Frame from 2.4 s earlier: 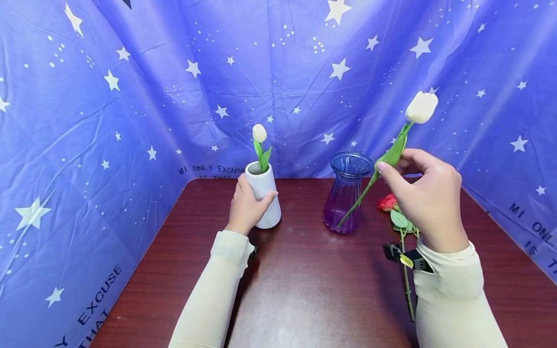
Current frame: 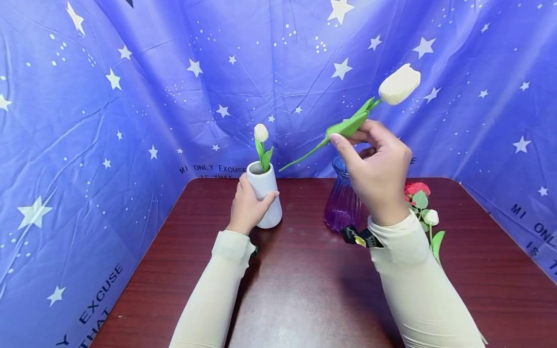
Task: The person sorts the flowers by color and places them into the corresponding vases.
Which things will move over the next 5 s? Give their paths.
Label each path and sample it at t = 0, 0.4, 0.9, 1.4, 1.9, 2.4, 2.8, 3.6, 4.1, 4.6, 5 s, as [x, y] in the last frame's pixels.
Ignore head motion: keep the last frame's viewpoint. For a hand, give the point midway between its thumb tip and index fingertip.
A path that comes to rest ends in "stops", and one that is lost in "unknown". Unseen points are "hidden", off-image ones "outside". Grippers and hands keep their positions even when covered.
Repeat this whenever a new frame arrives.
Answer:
white tulip: [350, 125] [340, 121] [324, 128] [309, 140] [307, 145] [299, 138] [296, 133] [286, 142] [283, 150] [277, 149] [277, 149]
right hand: [345, 129] [334, 127] [320, 134] [307, 146] [305, 153] [298, 145] [295, 142] [287, 152] [283, 159] [279, 158] [278, 160]

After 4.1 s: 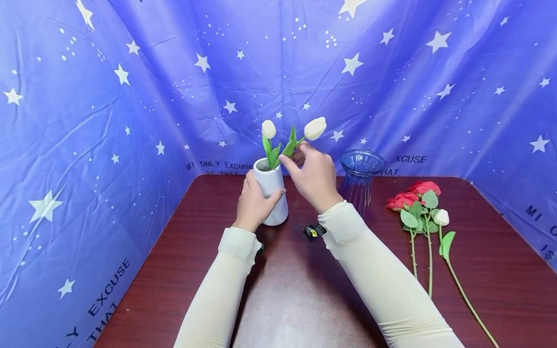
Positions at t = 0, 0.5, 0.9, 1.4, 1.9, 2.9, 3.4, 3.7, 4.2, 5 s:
white tulip: [291, 147] [285, 145] [284, 146] [280, 148] [279, 145] [281, 150] stops
right hand: [291, 157] [286, 155] [285, 157] [282, 159] [281, 160] [281, 165] [282, 169] [285, 178] [287, 193] [309, 210]

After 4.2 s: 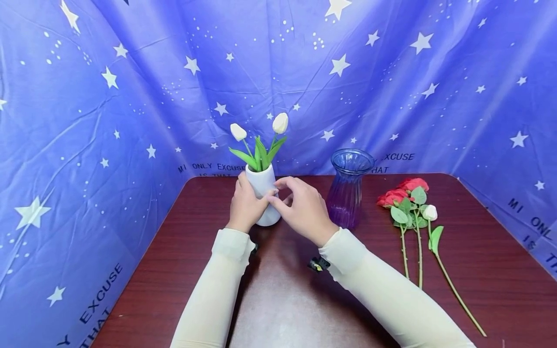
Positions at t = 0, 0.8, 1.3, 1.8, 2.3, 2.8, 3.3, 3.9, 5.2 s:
white tulip: [434, 246] [434, 246] [434, 246] [434, 246] [434, 246] [434, 246] [434, 246] [434, 246] [437, 214]
right hand: [279, 193] [301, 209] [323, 203] [351, 198] [378, 201] [394, 202] [413, 204] [430, 212] [441, 226]

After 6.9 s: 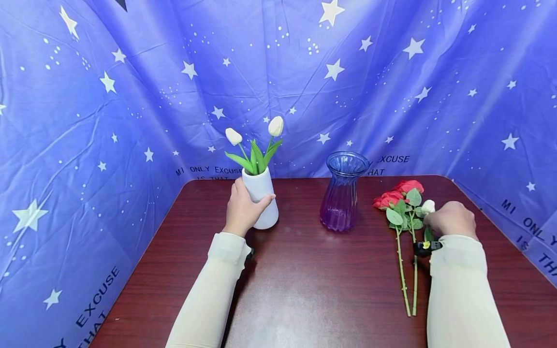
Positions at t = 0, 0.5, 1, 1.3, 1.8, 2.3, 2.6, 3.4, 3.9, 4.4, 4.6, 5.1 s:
white tulip: [429, 222] [428, 219] [432, 203] [432, 198] [431, 191] [427, 183] [425, 180] [403, 180] [390, 180] [383, 182] [378, 182] [367, 169]
right hand: [444, 224] [438, 208] [443, 187] [443, 182] [450, 171] [446, 166] [446, 163] [425, 164] [413, 165] [408, 166] [403, 166] [396, 151]

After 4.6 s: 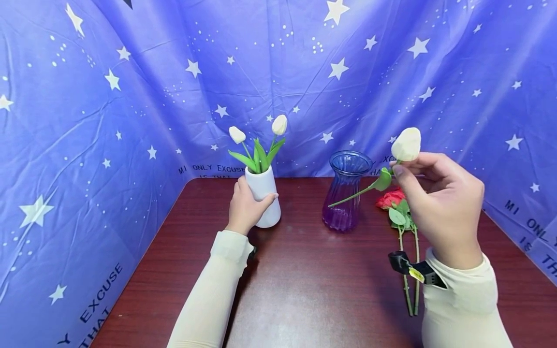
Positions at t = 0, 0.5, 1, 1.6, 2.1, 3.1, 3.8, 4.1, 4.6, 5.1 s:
white tulip: [382, 181] [371, 168] [359, 154] [343, 144] [325, 141] [296, 148] [281, 151] [276, 151] [269, 154] [264, 152]
right hand: [408, 165] [401, 150] [389, 133] [370, 122] [349, 122] [310, 129] [294, 139] [289, 142] [280, 145] [273, 138]

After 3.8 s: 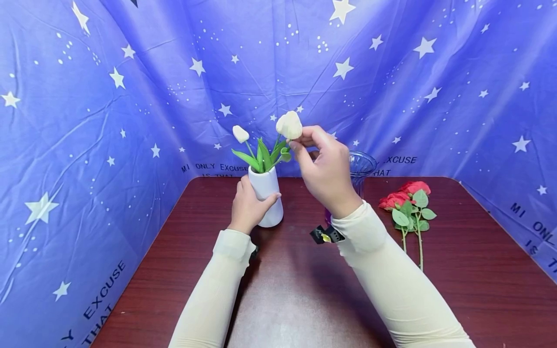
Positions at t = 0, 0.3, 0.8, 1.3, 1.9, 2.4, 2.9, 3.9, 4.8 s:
white tulip: [285, 151] [280, 151] [273, 153] [267, 151] [261, 147] [255, 151] [256, 151] [255, 158] [261, 159]
right hand: [299, 138] [294, 142] [284, 144] [277, 138] [267, 130] [263, 142] [267, 149] [269, 160] [273, 162]

